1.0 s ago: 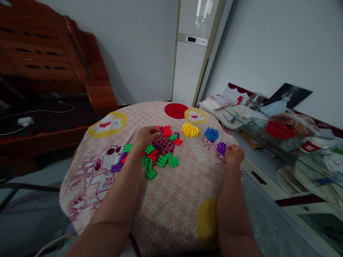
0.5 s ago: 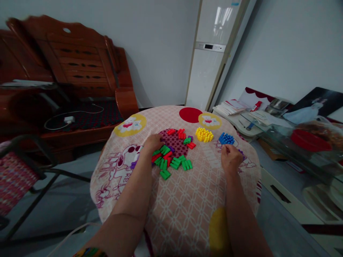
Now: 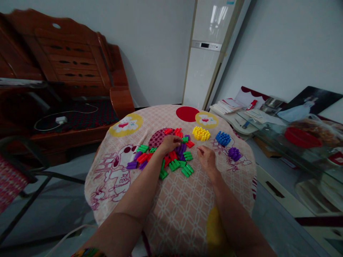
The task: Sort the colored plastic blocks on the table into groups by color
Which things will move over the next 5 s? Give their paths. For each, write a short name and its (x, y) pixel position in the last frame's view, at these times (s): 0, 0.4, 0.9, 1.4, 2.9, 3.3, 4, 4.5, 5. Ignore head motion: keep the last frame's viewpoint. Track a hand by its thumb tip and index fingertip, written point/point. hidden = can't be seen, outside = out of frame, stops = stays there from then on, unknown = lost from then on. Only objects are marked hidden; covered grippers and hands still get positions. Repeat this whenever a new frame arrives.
purple block: (182, 148) (184, 146) (193, 147) (222, 150) hidden hidden hidden hidden hidden
purple block: (181, 156) (181, 156) (181, 156) (181, 156) (184, 155) (192, 152) hidden hidden hidden
left hand: (179, 145)/(183, 142) (184, 150)/(184, 144) (190, 150)/(194, 147) (183, 152)/(185, 150) (175, 155)/(180, 154) (186, 153)/(187, 154) (186, 150)/(186, 152) (186, 149)/(187, 149) (190, 151)/(193, 150)
right hand: (198, 150)/(196, 151) (195, 151)/(192, 151) (196, 147)/(193, 146) (227, 149)/(224, 150) (182, 158)/(180, 153) (195, 146)/(196, 145) (228, 146)/(227, 144) (222, 143)/(221, 143) (195, 150)/(194, 149)

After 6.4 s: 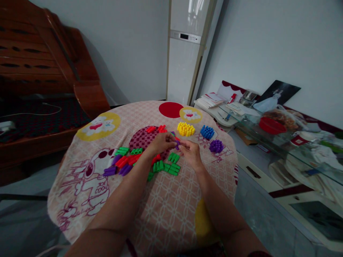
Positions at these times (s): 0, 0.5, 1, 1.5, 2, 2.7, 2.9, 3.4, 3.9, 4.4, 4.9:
purple block: (177, 145) (212, 143) hidden hidden hidden hidden hidden hidden hidden hidden hidden
purple block: (109, 171) (109, 171) (114, 171) (119, 171) (147, 165) (161, 165) stops
purple block: hidden hidden hidden hidden hidden (196, 145) (210, 145) hidden hidden hidden hidden
purple block: hidden hidden hidden hidden hidden hidden hidden hidden hidden (168, 141) (187, 145)
green block: (170, 136) (170, 136) (170, 136) (170, 136) (170, 136) (170, 136) (170, 136) (170, 136) (170, 136) (167, 145) (164, 146)
left hand: (177, 145)/(176, 143) (169, 137)/(168, 136) (134, 124)/(134, 124) (109, 111)/(113, 113) (120, 116)/(122, 118) (168, 146)/(169, 145) (168, 147)/(169, 145) (166, 145)/(168, 144) (164, 156)/(165, 151) (157, 160)/(164, 154) (155, 156)/(161, 155)
right hand: (178, 146)/(176, 143) (212, 136)/(211, 137) (200, 135)/(201, 137) (115, 178)/(110, 169) (149, 167)/(149, 166) (195, 143)/(194, 142) (213, 142)/(212, 141) (209, 146)/(210, 146) (178, 135)/(173, 134) (170, 142)/(167, 139) unknown

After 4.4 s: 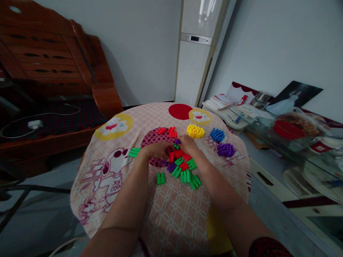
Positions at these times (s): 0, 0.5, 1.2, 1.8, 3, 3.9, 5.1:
purple block: (171, 168) (171, 168) (171, 168) (171, 168) (171, 168) (162, 174) (233, 156)
purple block: (177, 142) (197, 147) (227, 154) hidden hidden hidden hidden
purple block: (165, 163) (165, 160) (167, 148) (187, 148) (231, 155) hidden hidden
left hand: (168, 161)/(174, 155) (165, 157)/(172, 156) (168, 145)/(169, 144) (188, 144)/(183, 144) (182, 136)/(178, 139) (167, 128)/(165, 129) (166, 129)/(165, 130)

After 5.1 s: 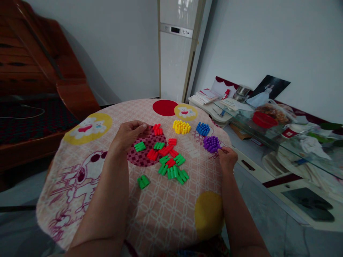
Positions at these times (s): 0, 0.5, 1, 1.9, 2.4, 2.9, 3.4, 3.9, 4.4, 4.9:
green block: (114, 155) (114, 155) (114, 155) (136, 156) stops
green block: (140, 147) (140, 147) (140, 147) (147, 148) (147, 148) (148, 145) (180, 135) (185, 139) stops
green block: (159, 146) (159, 146) (159, 146) (156, 148) (187, 140) stops
red block: (165, 151) (165, 151) (165, 151) (154, 158) stops
left hand: (147, 127)/(147, 128) (135, 127)/(134, 129) (115, 145)/(114, 148) (145, 146)/(148, 144) (144, 148)/(149, 145) (148, 149)/(148, 147) (181, 138)/(179, 136) (186, 143)/(182, 141) (182, 141)/(188, 139) (187, 144)/(184, 134)
right hand: (219, 149)/(219, 149) (217, 147)/(215, 144) (180, 142)/(179, 138) (154, 152)/(154, 148) (189, 140)/(187, 141) (188, 138)/(188, 138) (195, 136)/(192, 141) stops

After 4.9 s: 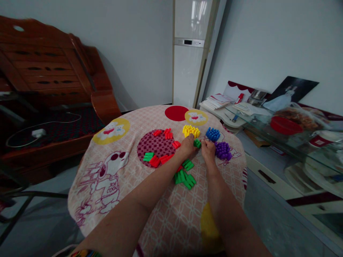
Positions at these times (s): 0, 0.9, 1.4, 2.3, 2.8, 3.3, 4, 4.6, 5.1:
green block: (148, 157) (148, 157) (192, 148) hidden hidden hidden hidden hidden hidden
green block: (188, 165) (188, 165) (188, 165) (189, 165) (187, 137) (191, 140) (189, 149) (191, 146) (191, 142)
left hand: (196, 148)/(193, 139) (147, 157)/(150, 154) (189, 142)/(189, 143) (187, 170)/(191, 163) (184, 138)/(186, 136) (190, 136)/(191, 135) (186, 138)/(186, 137) (191, 149)/(189, 145) (193, 144)/(189, 139)

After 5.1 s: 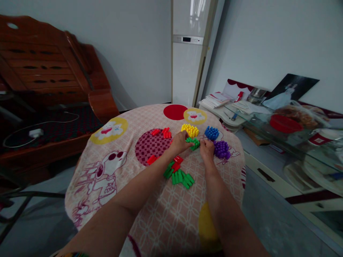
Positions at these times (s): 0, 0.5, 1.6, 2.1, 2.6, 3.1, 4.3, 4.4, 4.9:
green block: hidden hidden hidden hidden (149, 183) (175, 179) hidden hidden hidden
green block: (188, 181) (188, 181) (188, 181) (188, 181) (188, 181) (188, 181) (188, 181) (192, 179) (193, 158)
left hand: (191, 143)/(188, 138) (187, 140)/(185, 137) (186, 141)/(187, 138) (187, 146)/(189, 140) (171, 156)/(174, 157) (177, 180)/(179, 174) (190, 167)/(194, 164) (192, 183)/(198, 176) (191, 157)/(196, 155)

